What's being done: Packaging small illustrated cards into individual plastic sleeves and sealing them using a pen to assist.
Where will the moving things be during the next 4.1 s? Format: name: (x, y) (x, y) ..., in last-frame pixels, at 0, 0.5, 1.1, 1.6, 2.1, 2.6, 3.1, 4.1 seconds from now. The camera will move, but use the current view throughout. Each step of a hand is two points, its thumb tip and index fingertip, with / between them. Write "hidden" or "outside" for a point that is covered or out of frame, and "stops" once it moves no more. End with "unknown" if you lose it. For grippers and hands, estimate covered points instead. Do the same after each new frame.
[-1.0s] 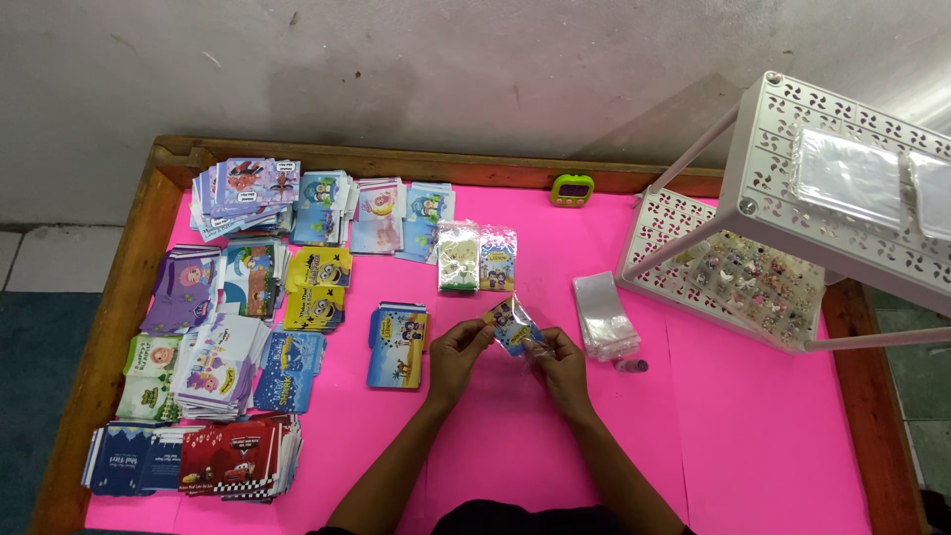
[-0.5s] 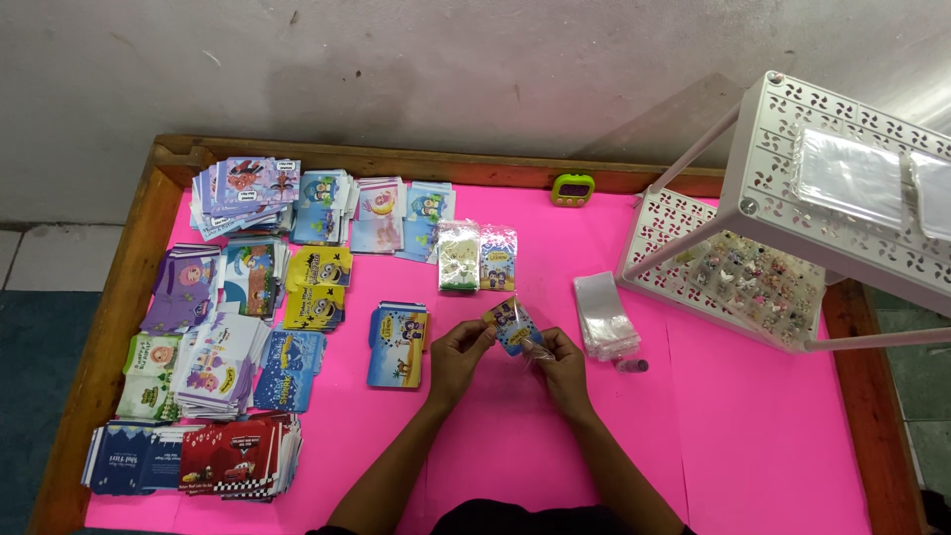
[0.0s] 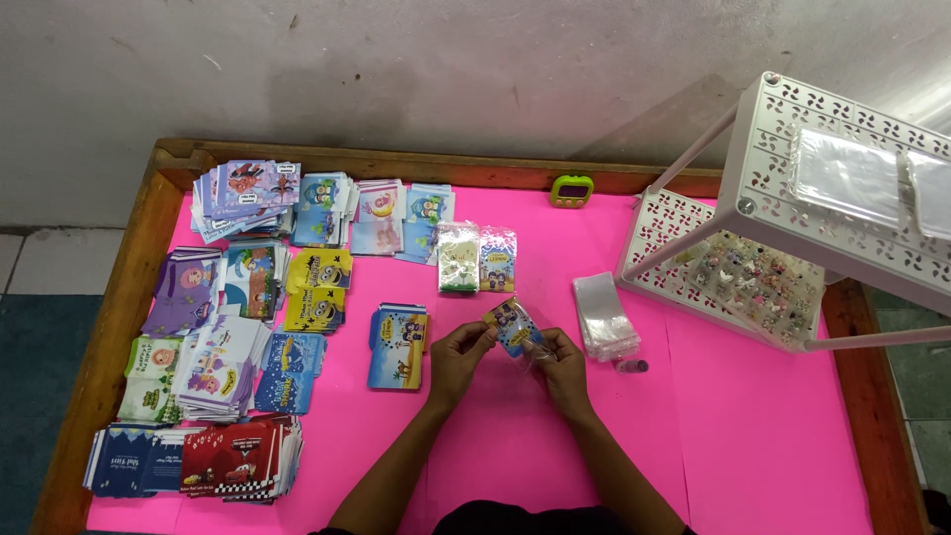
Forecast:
right hand: (520, 344)/(526, 341) (536, 344)/(536, 339) (533, 341)/(528, 336) (530, 341)/(530, 339) (543, 336)/(550, 314) (540, 335)/(545, 325) (555, 327)/(562, 324) (537, 335)/(544, 323)

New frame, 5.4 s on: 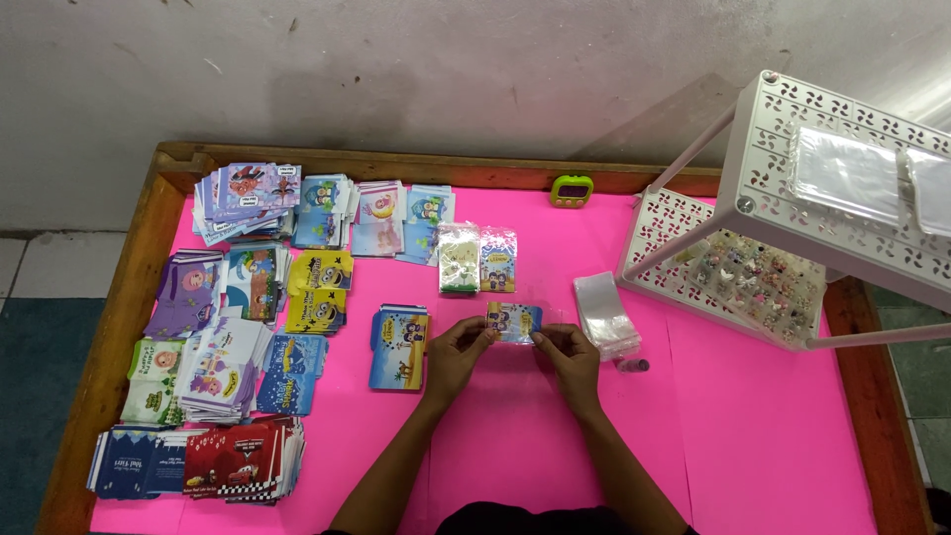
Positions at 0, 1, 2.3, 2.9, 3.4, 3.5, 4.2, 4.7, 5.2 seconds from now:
blue illustrated card in clear plastic sleeve: (514, 322) (510, 327) (506, 333) (514, 322) (518, 321) (516, 319) (512, 314) (504, 268) (495, 263)
left hand: (492, 330)/(490, 321) (483, 325)/(484, 309) (489, 330)/(489, 327) (505, 341)/(503, 334) (506, 339)/(505, 329) (506, 338)/(504, 329) (499, 335)/(495, 321) stops
right hand: (533, 336)/(542, 328) (533, 337)/(540, 330) (525, 345)/(523, 341) (520, 347)/(528, 333) (527, 347)/(535, 326) (531, 347)/(537, 326) (528, 336)/(538, 317) (514, 292)/(528, 281) (507, 287)/(517, 277)

